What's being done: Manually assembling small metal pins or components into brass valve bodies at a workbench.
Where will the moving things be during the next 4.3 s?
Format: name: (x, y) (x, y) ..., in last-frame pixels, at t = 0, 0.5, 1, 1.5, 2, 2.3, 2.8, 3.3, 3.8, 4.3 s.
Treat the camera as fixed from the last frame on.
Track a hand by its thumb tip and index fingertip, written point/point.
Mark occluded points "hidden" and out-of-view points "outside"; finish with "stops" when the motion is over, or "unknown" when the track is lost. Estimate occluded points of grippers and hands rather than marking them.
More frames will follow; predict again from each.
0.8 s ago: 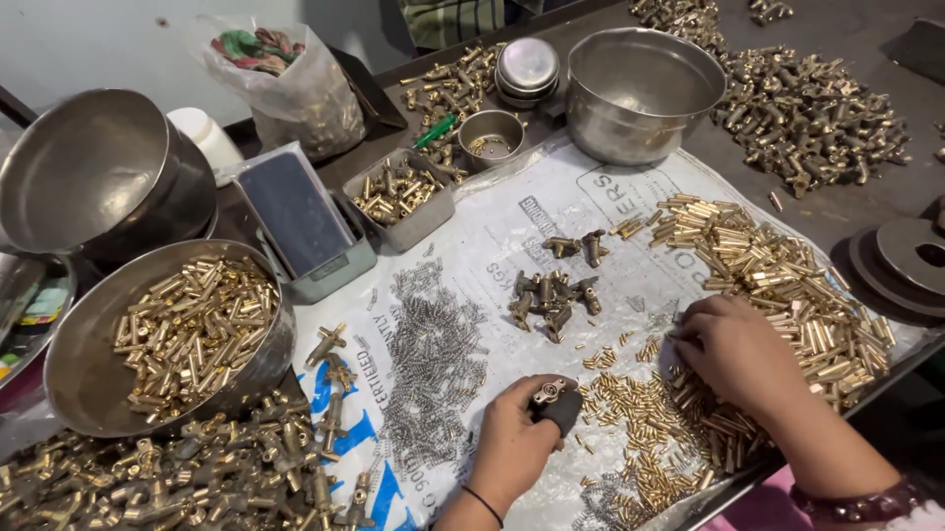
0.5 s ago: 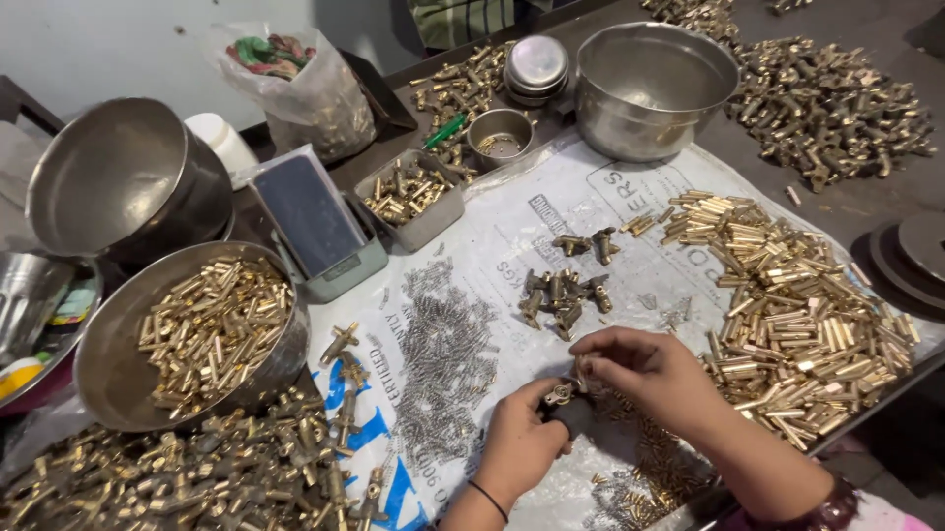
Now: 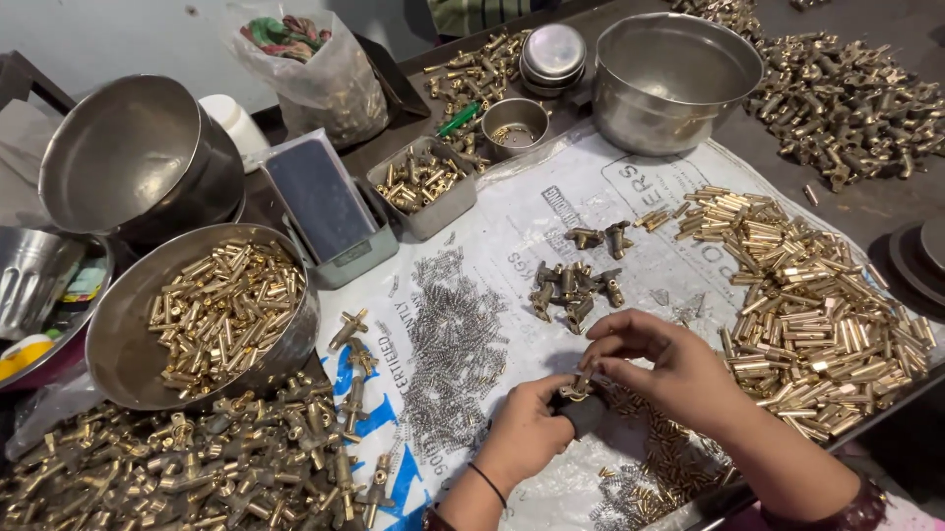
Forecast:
brass valve body: (573, 392) (572, 410) (556, 391) (554, 394) hidden hidden hidden hidden hidden hidden
brass valve body: (605, 279) (605, 279) (605, 279) (605, 279) (615, 279) (581, 339) (552, 371) (565, 387) (573, 389) (576, 393)
left hand: (573, 424)/(591, 387) (570, 375)/(583, 413) (542, 352)/(571, 397) (539, 362)/(562, 382) (564, 371)/(572, 415) (570, 385)/(580, 353) (558, 399)/(576, 366) (577, 419)/(592, 388) (592, 410)/(595, 384) (579, 423)/(593, 386)
right hand: (605, 367)/(592, 339) (633, 330)/(617, 309) (593, 368)/(584, 355) (573, 390)/(573, 375) (617, 293)/(626, 269) (616, 322)/(601, 311) (648, 476)/(640, 461) (614, 390)/(597, 360) (622, 374)/(607, 360) (603, 396)/(596, 387)

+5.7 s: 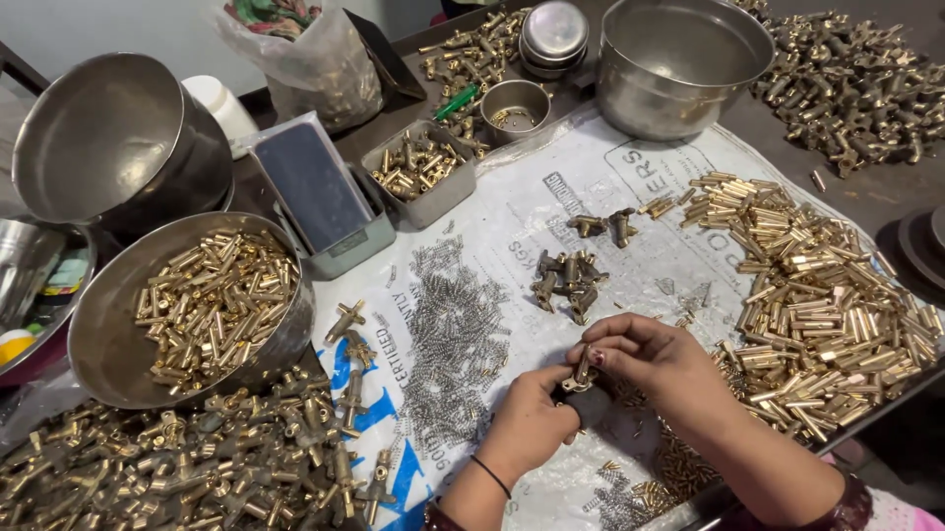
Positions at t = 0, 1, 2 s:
brass valve body: (576, 383) (558, 386) (563, 417)
left hand: (576, 412)/(591, 388) (549, 340)/(578, 395) (576, 387)/(588, 411)
right hand: (603, 351)/(592, 340) (609, 325)/(610, 315) (592, 358)/(582, 339)

